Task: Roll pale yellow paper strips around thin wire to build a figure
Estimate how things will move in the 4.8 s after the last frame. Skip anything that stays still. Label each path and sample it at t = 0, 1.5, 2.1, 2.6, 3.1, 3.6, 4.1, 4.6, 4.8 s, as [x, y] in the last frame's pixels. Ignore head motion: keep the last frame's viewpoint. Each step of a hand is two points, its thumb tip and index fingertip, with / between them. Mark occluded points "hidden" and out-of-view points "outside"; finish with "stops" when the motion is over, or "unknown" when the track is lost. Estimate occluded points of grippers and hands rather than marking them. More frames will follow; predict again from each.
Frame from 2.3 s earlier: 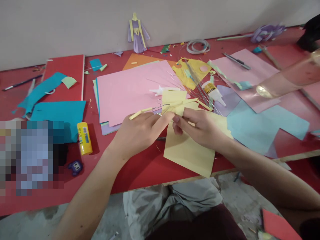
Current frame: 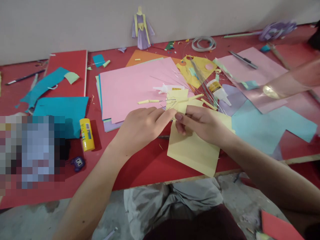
wire figure frame with rolled yellow paper limbs: [169, 101] [171, 99] [169, 99] [170, 100] [169, 100] [166, 105] [164, 108] stops
small pale yellow paper piece: [177, 101] [178, 101] [178, 101] [179, 103] [179, 103] [179, 110] [177, 112] stops
left hand: [162, 117]/[170, 112] [164, 117]/[173, 110] [162, 116]/[175, 107] [161, 116]/[174, 107] [161, 117]/[174, 108] [160, 118]/[172, 108] [161, 121]/[170, 111] stops
right hand: [174, 116]/[180, 128] [177, 111]/[177, 123] [176, 111]/[178, 123] [174, 117]/[178, 125] [172, 117]/[178, 126] [171, 120]/[178, 129] [169, 125]/[177, 132] stops

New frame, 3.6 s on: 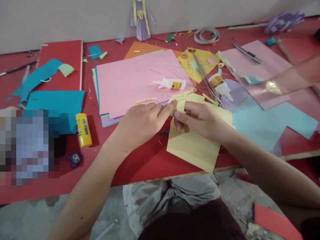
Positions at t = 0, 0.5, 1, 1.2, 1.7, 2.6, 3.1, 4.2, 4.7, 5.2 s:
wire figure frame with rolled yellow paper limbs: [167, 99] [164, 102] [164, 103] [164, 102] [163, 104] [168, 96] [171, 90] [171, 95] [171, 97] [171, 97]
small pale yellow paper piece: [180, 104] [177, 107] [177, 108] [177, 108] [176, 110] [183, 102] [185, 90] [185, 92] stops
left hand: [160, 113]/[172, 103] [161, 116]/[170, 106] [159, 117]/[168, 107] [161, 118]/[169, 107] [159, 118]/[168, 108] [170, 114]/[174, 102] [166, 111]/[179, 102] [168, 110]/[179, 86] [168, 111]/[178, 89] [168, 111]/[180, 91]
right hand: [172, 115]/[179, 125] [169, 120]/[177, 128] [169, 121]/[177, 128] [168, 121]/[177, 128] [169, 125]/[179, 128] [177, 114]/[182, 126] [179, 108]/[184, 122] [180, 105]/[182, 118] [178, 106]/[181, 118] [177, 106]/[181, 119]

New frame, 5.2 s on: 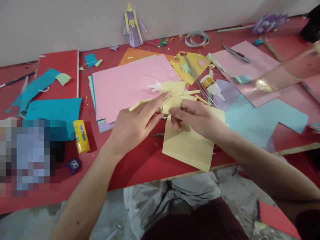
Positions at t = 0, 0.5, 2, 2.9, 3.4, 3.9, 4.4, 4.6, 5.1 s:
wire figure frame with rolled yellow paper limbs: [162, 101] [160, 102] [160, 105] [159, 104] [159, 104] [159, 105] stops
small pale yellow paper piece: [173, 97] [170, 100] [172, 109] [171, 108] [172, 105] [173, 104] [173, 101] [173, 101] [173, 107]
left hand: [160, 114]/[169, 95] [159, 116]/[168, 98] [155, 119]/[167, 103] [156, 116]/[163, 98] [157, 116]/[163, 99] [158, 117]/[165, 97] [160, 117]/[167, 97] [160, 118]/[168, 97] [157, 118]/[166, 99]
right hand: [168, 109]/[173, 121] [166, 115]/[173, 124] [165, 120]/[174, 126] stops

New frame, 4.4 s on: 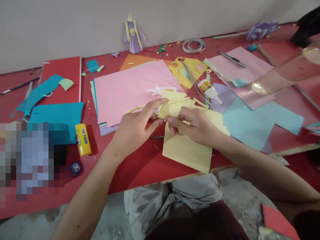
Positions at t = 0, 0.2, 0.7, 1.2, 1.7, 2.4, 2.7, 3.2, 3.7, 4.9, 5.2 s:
small pale yellow paper piece: [171, 105] [172, 105] [172, 110] [173, 117] [172, 109] [173, 106] [174, 105] [173, 107] [174, 104] stops
left hand: [159, 120]/[166, 101] [159, 121]/[166, 101] [157, 121]/[165, 103] [157, 126]/[167, 111] [158, 121]/[165, 104] [160, 119]/[164, 102] stops

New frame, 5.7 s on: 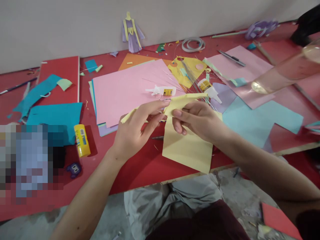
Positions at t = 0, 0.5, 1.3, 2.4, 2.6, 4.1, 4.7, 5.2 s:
wire figure frame with rolled yellow paper limbs: [158, 109] [162, 106] [156, 108] [152, 110] [151, 111] [127, 90] [152, 103] [158, 110]
small pale yellow paper piece: [178, 104] [180, 105] [179, 99] [173, 105] [168, 102] [174, 106] [175, 103] [180, 100]
left hand: [160, 117]/[167, 105] [161, 122]/[171, 110] [158, 114]/[163, 95] [152, 112]/[156, 105] [153, 115]/[155, 110] [134, 100]/[142, 99] [158, 111]/[163, 110] [163, 117]/[167, 110]
right hand: [174, 111]/[175, 123] [172, 113]/[179, 123] [167, 114]/[175, 126] [167, 113]/[173, 121] [173, 106]/[177, 119] [172, 104]/[172, 114] [178, 99]/[175, 107] [183, 94]/[179, 102]

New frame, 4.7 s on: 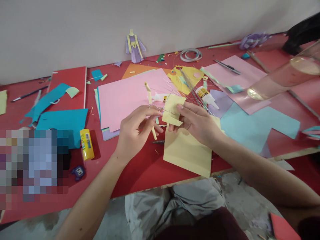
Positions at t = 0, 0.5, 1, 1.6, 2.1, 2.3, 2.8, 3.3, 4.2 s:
wire figure frame with rolled yellow paper limbs: [152, 110] [158, 116] [165, 120] [156, 116] [162, 118] [163, 118] [159, 124] [158, 124] [159, 129]
small pale yellow paper piece: [174, 110] [178, 107] [178, 110] [171, 103] [173, 102] [174, 102] [170, 105] [170, 105] [168, 112]
left hand: [158, 118]/[162, 116] [162, 122]/[166, 116] [172, 129]/[173, 118] [160, 120]/[163, 115] [163, 123]/[168, 113] [161, 123]/[167, 116] [164, 125]/[171, 115] [161, 124]/[168, 116] [166, 132]/[175, 118]
right hand: [176, 106]/[173, 113] [180, 102]/[178, 109] [178, 104]/[183, 114] [173, 114]/[169, 115] [173, 110]/[171, 117] [172, 110]/[172, 117] [170, 114]/[170, 122] [166, 122]/[168, 125] [167, 125]/[173, 131]

